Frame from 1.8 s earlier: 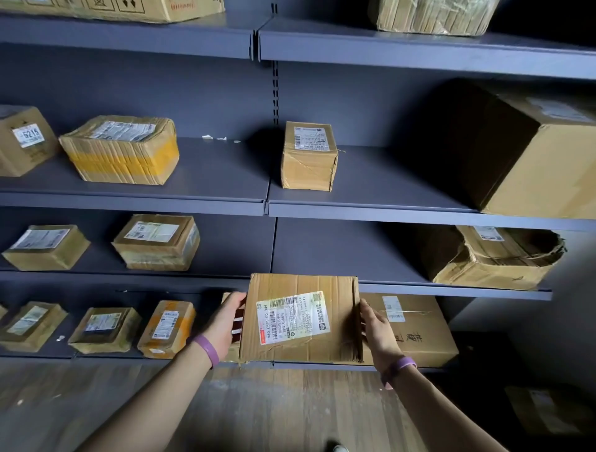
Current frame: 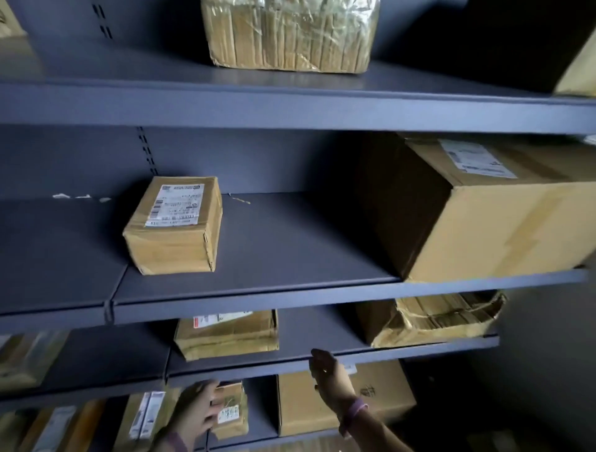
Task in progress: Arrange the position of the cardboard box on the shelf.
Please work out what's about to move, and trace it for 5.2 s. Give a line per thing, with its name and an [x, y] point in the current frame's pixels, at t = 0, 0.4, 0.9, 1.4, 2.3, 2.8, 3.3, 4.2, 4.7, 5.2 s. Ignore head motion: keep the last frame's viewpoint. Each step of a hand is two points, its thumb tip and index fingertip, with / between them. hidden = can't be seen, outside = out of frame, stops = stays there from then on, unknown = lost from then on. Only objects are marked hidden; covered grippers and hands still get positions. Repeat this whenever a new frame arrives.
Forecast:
crushed cardboard box: [431, 319] [431, 319] [439, 325] [434, 326] [482, 416] [449, 340] [424, 329] [430, 283] stops
left hand: [218, 378]/[223, 382] [336, 387]/[341, 388] [419, 313]/[389, 314] [406, 322]/[390, 320] outside [440, 364]/[421, 360] [405, 325]/[389, 322] [348, 410]/[345, 408] [301, 387]/[285, 385] [301, 393]/[288, 398]
right hand: [313, 365]/[312, 355] [428, 379]/[429, 370] [507, 304]/[516, 299] [495, 314]/[492, 305] outside [535, 352]/[528, 341] [491, 311]/[489, 302] [427, 404]/[427, 399] [395, 371]/[402, 369] [393, 379]/[402, 375]

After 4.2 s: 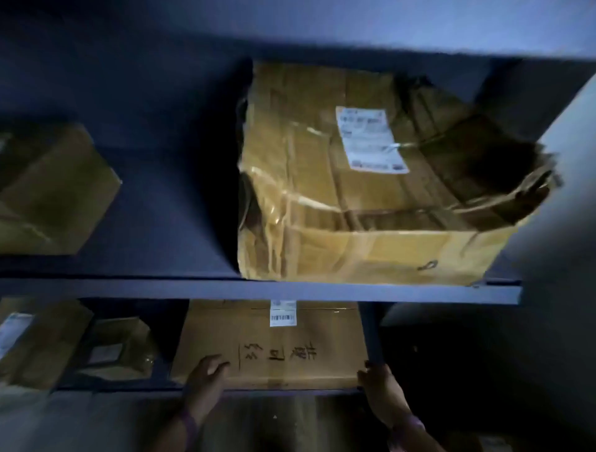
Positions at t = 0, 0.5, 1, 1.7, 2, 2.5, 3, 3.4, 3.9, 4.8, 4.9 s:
large flat box with black handwriting: [272, 345] [274, 338] [272, 339] [278, 324] [274, 347] [280, 335] [292, 328] stops
small box with Chinese text sticker: [117, 349] [117, 349] [117, 349] [117, 349] [117, 349] [117, 349] [117, 349] [117, 349] [117, 349] [126, 338] [126, 339]
left hand: [226, 368]/[227, 365] [207, 331]/[190, 326] [205, 337]/[192, 341] [196, 356]/[182, 349] [199, 351]/[190, 356] [210, 341]/[203, 340] [221, 329]/[211, 315] [159, 341]/[155, 326] [79, 353]/[81, 333] [93, 375]/[85, 360] [93, 369]/[89, 354]
right hand: [359, 375]/[364, 367] [342, 326]/[357, 326] [335, 336]/[354, 332] [354, 361]/[375, 350] [344, 349]/[358, 347] [342, 333]/[358, 336] [277, 329]/[288, 308] [196, 349]/[212, 325] [105, 361]/[130, 340] [112, 376]/[122, 357] [110, 370]/[124, 350]

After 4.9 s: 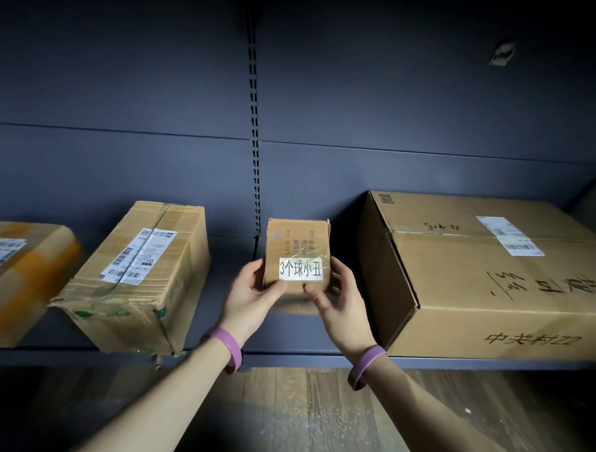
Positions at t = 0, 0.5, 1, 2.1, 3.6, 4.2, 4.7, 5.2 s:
small box with Chinese text sticker: [297, 264] [303, 282] [316, 285] stops
tall box with green marks and split label: [140, 276] [140, 276] [140, 276] [166, 242] [221, 275] stops
box with crossed orange tape: [31, 280] [31, 280] [31, 280] [31, 280] [31, 280] [32, 283] [15, 242] [13, 264]
left hand: [283, 286]/[275, 263] [296, 281]/[295, 271] [175, 246]/[174, 236] [106, 296]/[85, 271] outside outside outside outside
right hand: [309, 288]/[326, 260] [318, 286]/[338, 261] [191, 265]/[216, 239] [138, 295]/[157, 274] outside/[42, 251] outside outside outside

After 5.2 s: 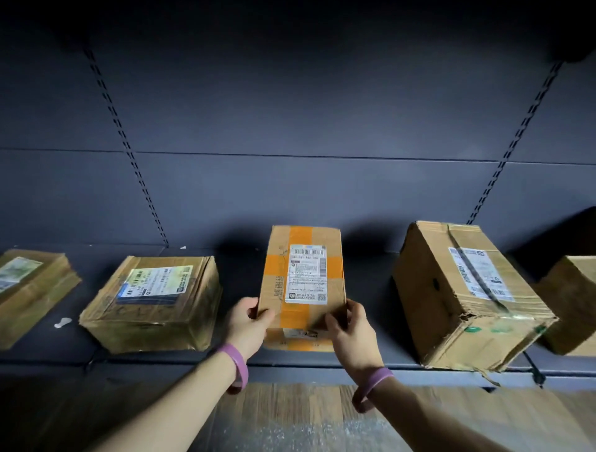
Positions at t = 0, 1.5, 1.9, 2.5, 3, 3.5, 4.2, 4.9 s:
box with crossed orange tape: [303, 286] [308, 301] [308, 301] [308, 301] [308, 301] [308, 301] [308, 301] hidden
squarish box with blue and yellow label: [154, 302] [176, 305] [166, 275] [179, 303] [191, 303] stops
box with scribbled yellow label: [30, 294] [30, 294] [30, 294] [30, 294] [30, 294] [27, 296] [6, 280] [24, 291]
left hand: [274, 312]/[271, 305] [120, 306]/[115, 303] [94, 300]/[79, 283] [125, 309]/[130, 300] outside outside outside outside
right hand: [329, 315]/[335, 302] [182, 305]/[185, 310] [168, 304]/[177, 292] [190, 306]/[198, 310] [32, 288]/[56, 271] outside/[9, 312] outside [22, 291]/[52, 279]

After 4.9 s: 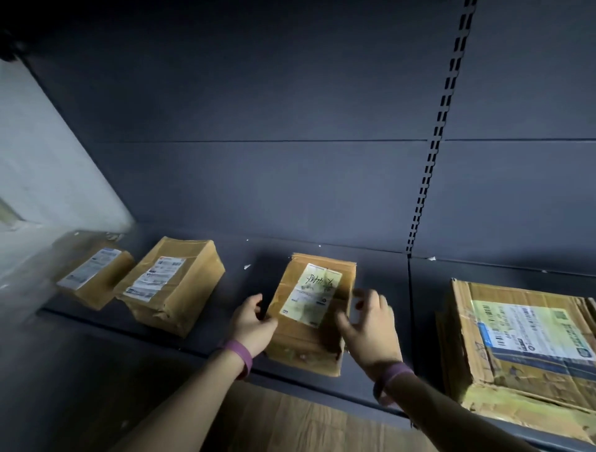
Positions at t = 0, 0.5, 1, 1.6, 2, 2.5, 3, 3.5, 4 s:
wrinkled box with white label: [171, 283] [171, 283] [169, 281] [156, 247] [169, 273] [185, 280] stops
left hand: [274, 317]/[265, 296] [132, 279]/[129, 266] [131, 275]/[139, 279] [108, 272]/[105, 265] [131, 274]/[137, 261] [97, 261]/[103, 251] [62, 291]/[55, 274] [73, 298]/[58, 292] [72, 295]/[68, 284]
right hand: [337, 313]/[352, 298] [184, 303]/[201, 293] [169, 292]/[175, 301] [161, 287]/[172, 273] [167, 290]/[168, 292] [118, 264]/[128, 243] [73, 299]/[79, 271] [106, 286]/[95, 276] [91, 291]/[104, 279]

